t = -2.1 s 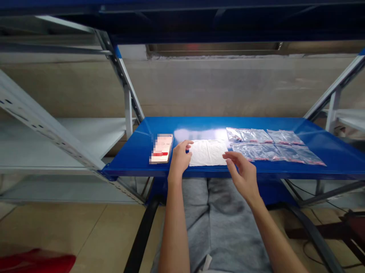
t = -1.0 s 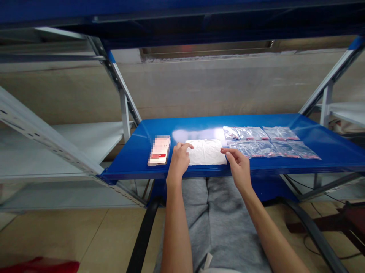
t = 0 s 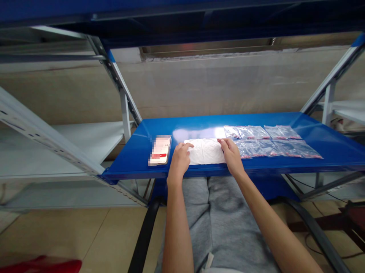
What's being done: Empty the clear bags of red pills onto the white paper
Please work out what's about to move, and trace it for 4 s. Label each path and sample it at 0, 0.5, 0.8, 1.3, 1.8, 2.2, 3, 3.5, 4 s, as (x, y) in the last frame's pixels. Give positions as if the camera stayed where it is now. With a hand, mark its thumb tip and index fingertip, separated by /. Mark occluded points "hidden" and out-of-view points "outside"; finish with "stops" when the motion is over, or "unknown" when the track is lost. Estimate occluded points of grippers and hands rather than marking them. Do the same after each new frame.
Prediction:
clear zip bag of red pills: (242, 149) (242, 149) (242, 149) (243, 149) (239, 148) (247, 143) (224, 142) (217, 131) (209, 129)
small bunch of red pills: hidden hidden hidden hidden hidden hidden (226, 152) (221, 142) (217, 139)
left hand: (187, 152)/(195, 147) (187, 151)/(193, 146) (196, 144)/(199, 141) (245, 161)/(239, 160) (236, 156)/(238, 160) (239, 151)/(246, 150) (211, 139)/(217, 134) (206, 135)/(207, 130) (205, 133)/(207, 130)

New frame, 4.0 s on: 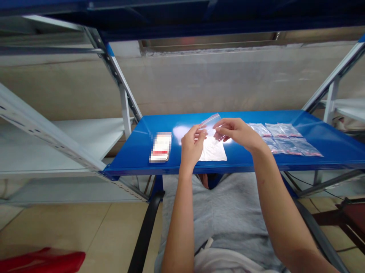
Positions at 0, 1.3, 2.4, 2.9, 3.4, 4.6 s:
clear zip bag of red pills: (212, 127) (208, 136) (213, 141) (212, 140) (214, 142) (207, 142)
small bunch of red pills: (218, 136) (214, 148) (218, 150) (218, 149) hidden hidden
left hand: (205, 130)/(208, 128) (200, 133)/(202, 133) (204, 134)/(206, 135) (202, 136)/(205, 135) (205, 141)/(206, 144) (206, 139)/(204, 139)
right hand: (214, 129)/(214, 131) (210, 140)/(211, 143) (214, 142)/(214, 145) (212, 140)/(215, 143) (217, 138)/(218, 136) (203, 136)/(200, 139)

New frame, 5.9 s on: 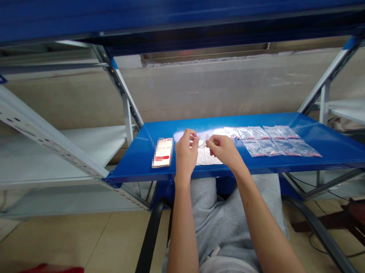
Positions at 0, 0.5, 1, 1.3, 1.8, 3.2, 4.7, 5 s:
clear zip bag of red pills: (203, 147) (203, 147) (206, 141) (206, 141) (206, 144) (212, 146) stops
small bunch of red pills: hidden hidden hidden hidden (209, 146) (217, 148) hidden hidden
left hand: (198, 138)/(199, 139) (194, 141)/(205, 142) (194, 139)/(203, 140) (198, 137)/(203, 141) (199, 138)/(201, 143) (203, 145)/(205, 144) (202, 150)/(201, 141) (203, 150)/(202, 141)
right hand: (207, 143)/(208, 150) (203, 138)/(205, 144) (212, 137)/(209, 139) (210, 139)/(211, 139) (213, 139)/(213, 142) (214, 148)/(218, 145) (218, 142)/(221, 141) (218, 142)/(222, 140)

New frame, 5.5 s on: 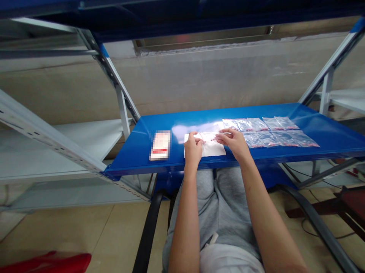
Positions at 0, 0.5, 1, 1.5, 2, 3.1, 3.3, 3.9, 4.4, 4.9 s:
small bunch of red pills: (212, 140) (205, 142) (206, 142) (205, 142) (205, 142) (204, 142) (205, 142) (205, 143) hidden hidden
left hand: (200, 141)/(200, 133) (199, 142)/(199, 133) (199, 141)/(199, 133) (199, 141)/(199, 133) (199, 142)/(199, 133) (199, 142)/(200, 134) (199, 142)/(200, 133) (200, 140)/(201, 133) (211, 146)/(211, 142) (210, 134)/(209, 136)

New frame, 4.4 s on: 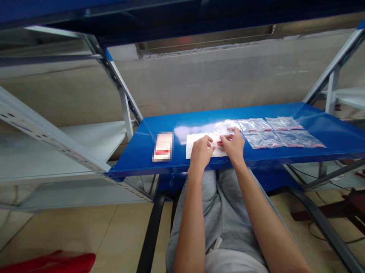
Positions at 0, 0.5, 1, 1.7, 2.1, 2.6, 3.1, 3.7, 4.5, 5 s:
clear zip bag of red pills: (217, 141) (218, 137) (237, 147) (204, 120) (197, 117) (192, 121) (191, 123) stops
left hand: (213, 147)/(214, 143) (212, 135)/(212, 137) (223, 140)/(223, 142) (200, 127)/(200, 127) (195, 126)/(192, 122) (189, 129)/(186, 123) (189, 130)/(187, 126) (189, 130)/(189, 128) (184, 128)/(183, 124) (183, 129)/(182, 127)
right hand: (221, 136)/(226, 129) (222, 136)/(226, 129) (230, 131)/(230, 136) (205, 128)/(209, 125) (200, 124)/(200, 120) (195, 128)/(196, 117) (197, 128)/(197, 120) (204, 124)/(201, 125) (211, 122)/(208, 121) (232, 118)/(232, 117)

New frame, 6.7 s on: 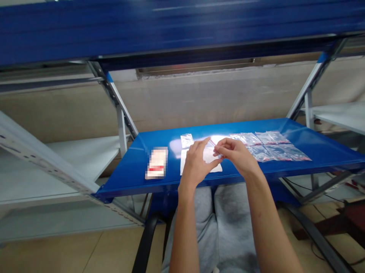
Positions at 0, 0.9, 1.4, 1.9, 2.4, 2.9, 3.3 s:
clear zip bag of red pills: (212, 151) (213, 155) (212, 159) (212, 166) (211, 168) (210, 166) (212, 163)
left hand: (221, 159)/(213, 138) (219, 160)/(215, 142) (221, 164)/(218, 146) (213, 157)/(212, 157) (213, 163)/(212, 162) (213, 161)/(213, 162) (214, 163)/(216, 158)
right hand: (213, 147)/(217, 149) (215, 151)/(217, 147) (215, 155)/(219, 151) (216, 158)/(217, 155) (216, 162)/(215, 159) (219, 159)/(216, 159) (218, 156)/(216, 152)

